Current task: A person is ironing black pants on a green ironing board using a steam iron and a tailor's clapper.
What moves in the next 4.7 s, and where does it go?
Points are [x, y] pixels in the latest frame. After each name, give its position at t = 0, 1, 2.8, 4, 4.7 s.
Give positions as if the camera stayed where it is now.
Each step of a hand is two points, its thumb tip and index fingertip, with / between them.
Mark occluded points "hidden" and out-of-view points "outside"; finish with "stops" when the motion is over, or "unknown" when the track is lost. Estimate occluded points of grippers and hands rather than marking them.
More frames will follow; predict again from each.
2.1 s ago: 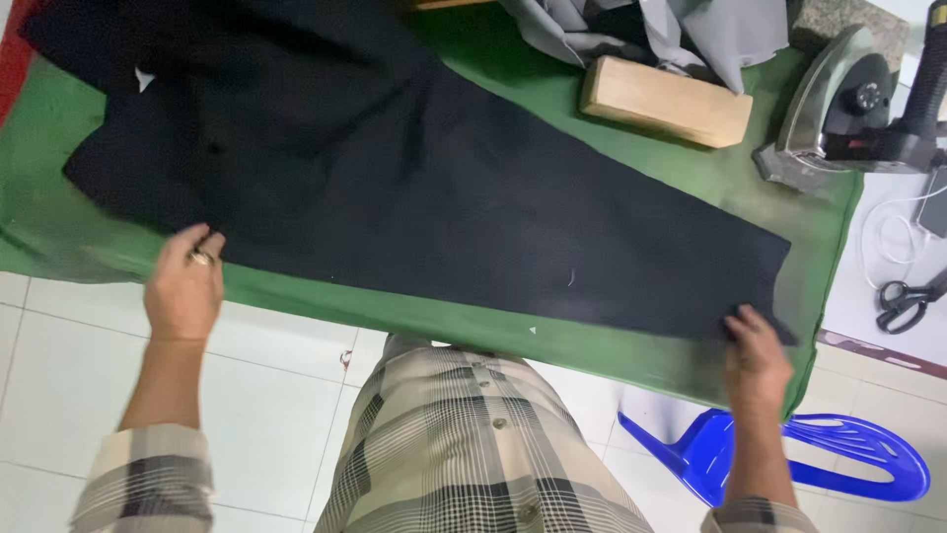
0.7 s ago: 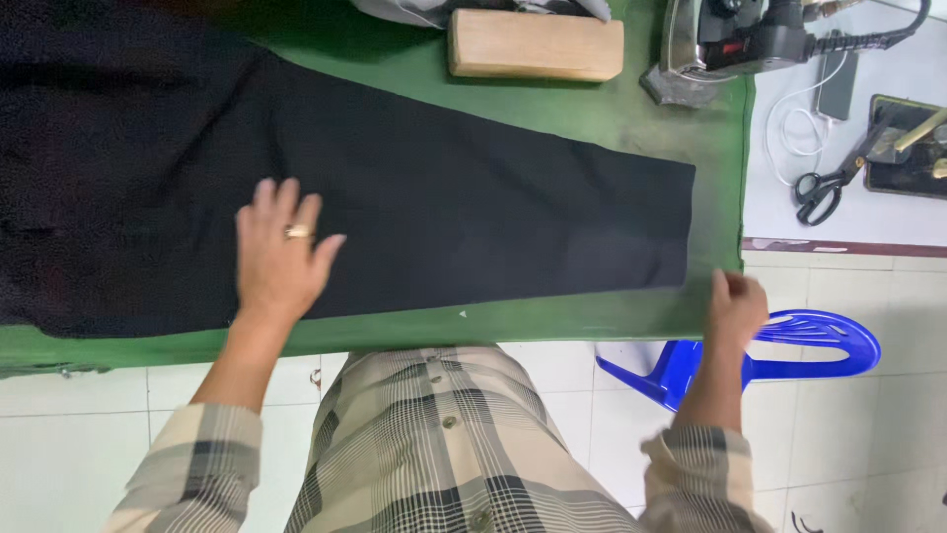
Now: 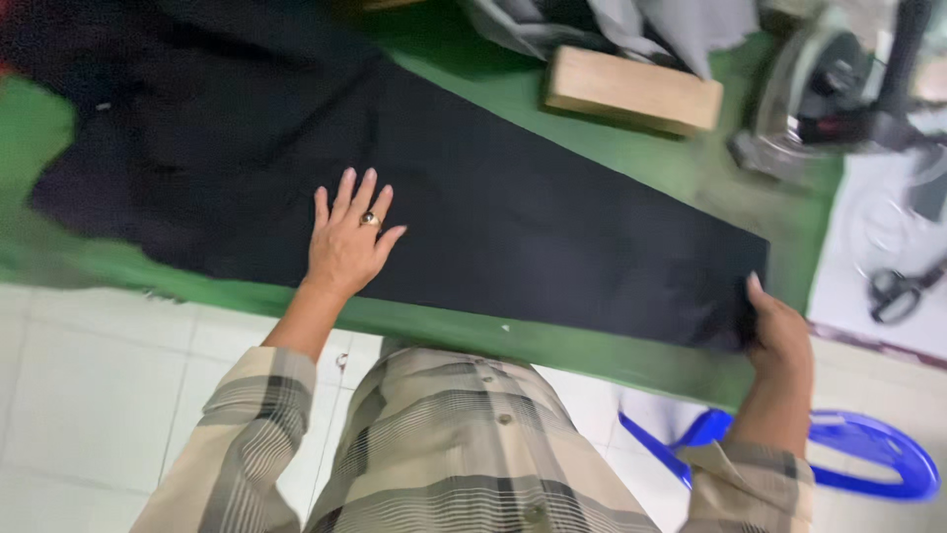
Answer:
black pants: [348, 170] [392, 173] [371, 161] [368, 171] [353, 172]
left hand: [404, 235]/[392, 194] [190, 149]/[141, 155] [200, 221]/[212, 235] outside [176, 231]/[187, 248]
right hand: [751, 282]/[736, 296] [357, 231]/[343, 200] [311, 262]/[317, 208] [309, 258]/[313, 206] [286, 285]/[290, 273]

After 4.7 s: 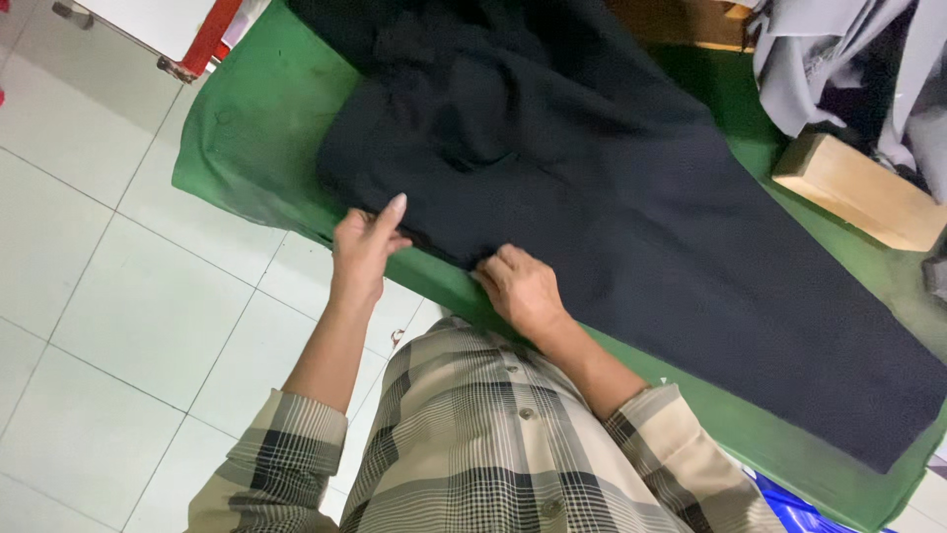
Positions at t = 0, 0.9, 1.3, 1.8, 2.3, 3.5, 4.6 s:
left hand: [401, 208]/[391, 223] [416, 225]/[410, 230] [430, 214]/[436, 208] [408, 164]/[427, 148] [367, 225]/[367, 230] [456, 238]/[471, 214] [413, 266]/[423, 251]
right hand: [476, 285]/[486, 276] [489, 256]/[494, 223] [491, 262]/[502, 218] [493, 263]/[499, 216] [548, 246]/[576, 212] [525, 252]/[567, 210] [489, 231]/[483, 219]

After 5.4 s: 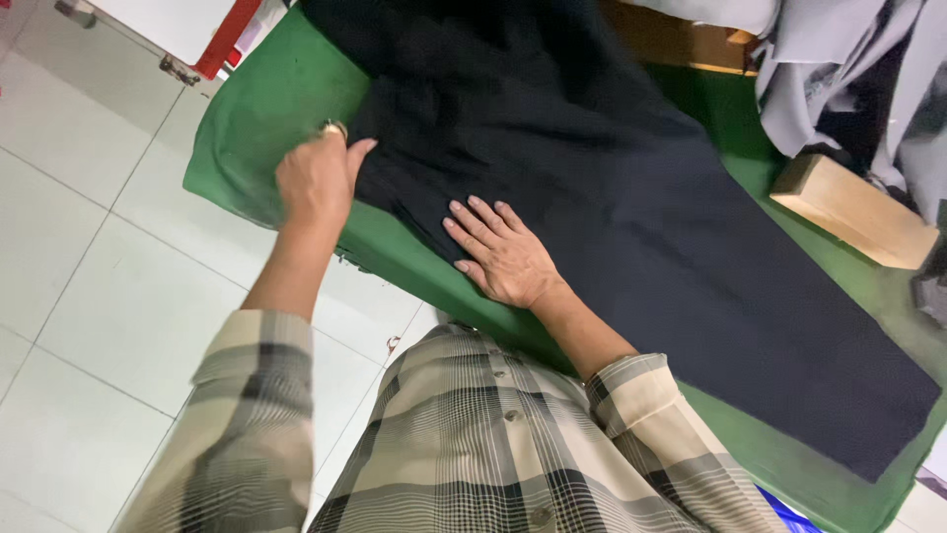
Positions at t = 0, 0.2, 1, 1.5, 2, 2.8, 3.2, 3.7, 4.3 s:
left hand: [374, 148]/[337, 155] [377, 149]/[337, 151] [420, 247]/[417, 252] [515, 253]/[526, 237] [565, 275]/[567, 234] [660, 306]/[660, 283] [627, 277]/[618, 230] [585, 266]/[580, 221] [655, 312]/[673, 274]
right hand: [457, 271]/[445, 228] [455, 272]/[446, 227] [456, 282]/[445, 251] [538, 266]/[560, 232] [671, 309]/[726, 300] [839, 402]/[889, 408] [823, 378]/[874, 378] [831, 381]/[881, 380] [657, 308]/[691, 275]

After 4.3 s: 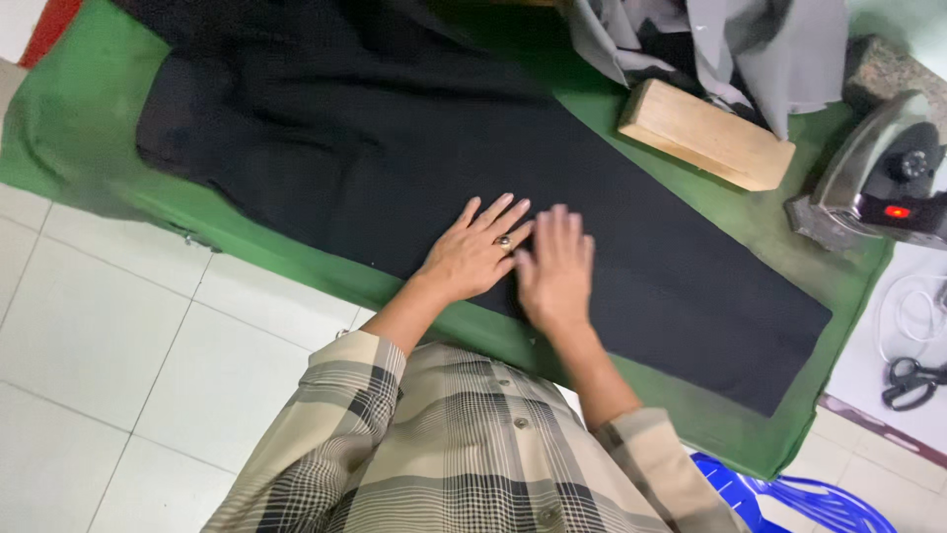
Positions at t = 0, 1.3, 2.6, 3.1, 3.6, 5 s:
steam iron: [891, 175] [891, 175] [891, 175] [920, 263] [688, 389] [522, 323]
left hand: [524, 263]/[537, 222] [505, 271]/[507, 222] [676, 338]/[675, 288] [675, 332]/[672, 285] [610, 308]/[605, 263] [400, 273]/[417, 252]
right hand: [533, 260]/[558, 222] [633, 329]/[677, 300] outside outside [674, 387]/[724, 397] [501, 332]/[537, 312]

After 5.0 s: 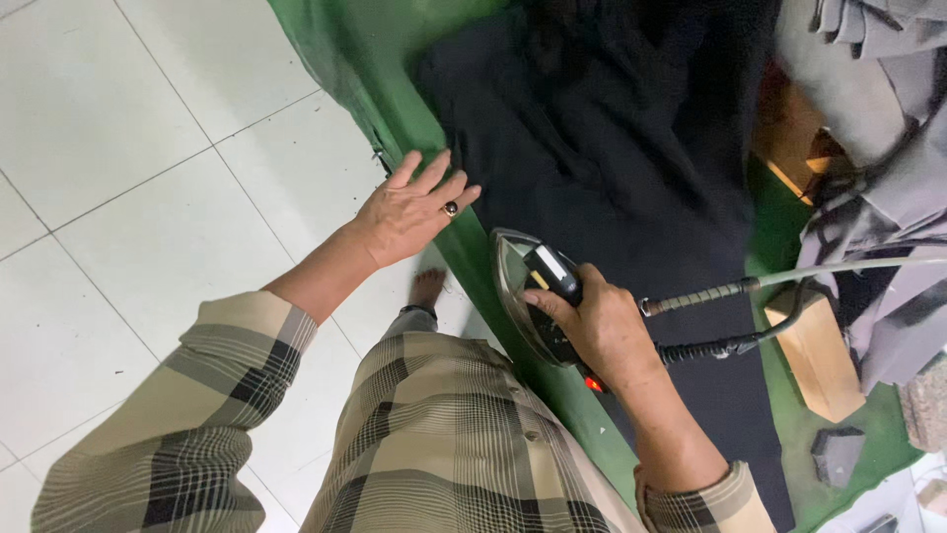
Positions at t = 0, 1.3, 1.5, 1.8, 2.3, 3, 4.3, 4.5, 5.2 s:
steam iron: [550, 303] [505, 217] [553, 264] [651, 354] [640, 322] [598, 242] [824, 489] [831, 503] outside
left hand: [447, 214]/[471, 199] [420, 205]/[422, 166] [487, 241]/[478, 180] [489, 246]/[488, 191] [577, 242]/[590, 190] [485, 193]/[490, 158] [742, 422]/[770, 373] [735, 423]/[756, 370] [757, 451]/[783, 405]
right hand: [531, 300]/[571, 295] [457, 189]/[504, 188] [513, 254]/[557, 242] [628, 354]/[670, 348] [629, 303]/[668, 314] [577, 208]/[618, 222] [820, 525]/[843, 513] outside outside

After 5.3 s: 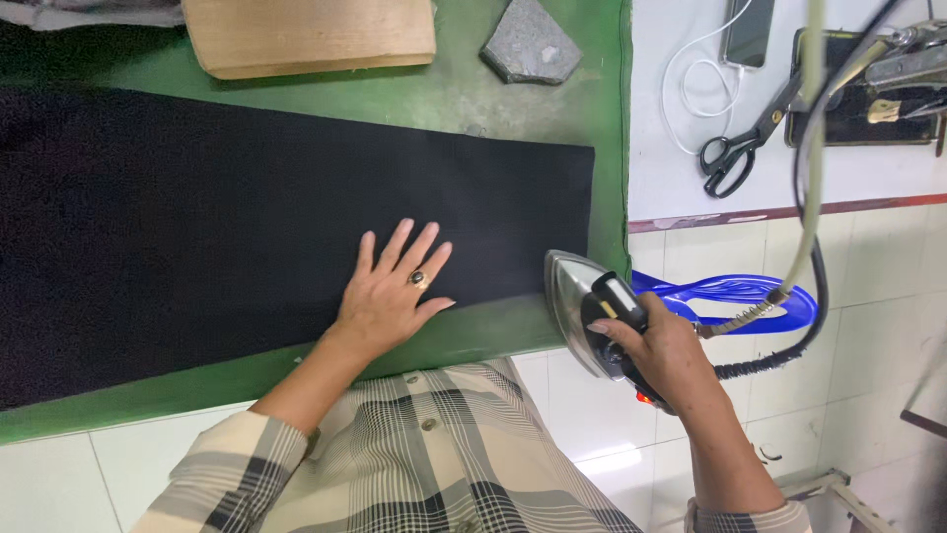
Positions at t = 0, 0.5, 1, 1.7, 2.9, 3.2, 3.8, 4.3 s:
black pants: [148, 237] [148, 237] [148, 237] [148, 237] [148, 237] [148, 237] [148, 237] [28, 263]
steam iron: [607, 318] [549, 285] [398, 248] [629, 265] outside stops
left hand: [455, 312]/[452, 254] [429, 292]/[411, 236] [270, 299]/[210, 255] [264, 298]/[190, 254] [263, 301]/[187, 268] [267, 295]/[204, 259] outside outside
right hand: [596, 333]/[628, 325] [521, 302]/[569, 290] [348, 308]/[389, 260] [627, 243]/[668, 260] outside [553, 162]/[576, 132] [444, 261]/[481, 202] [426, 271]/[458, 213]

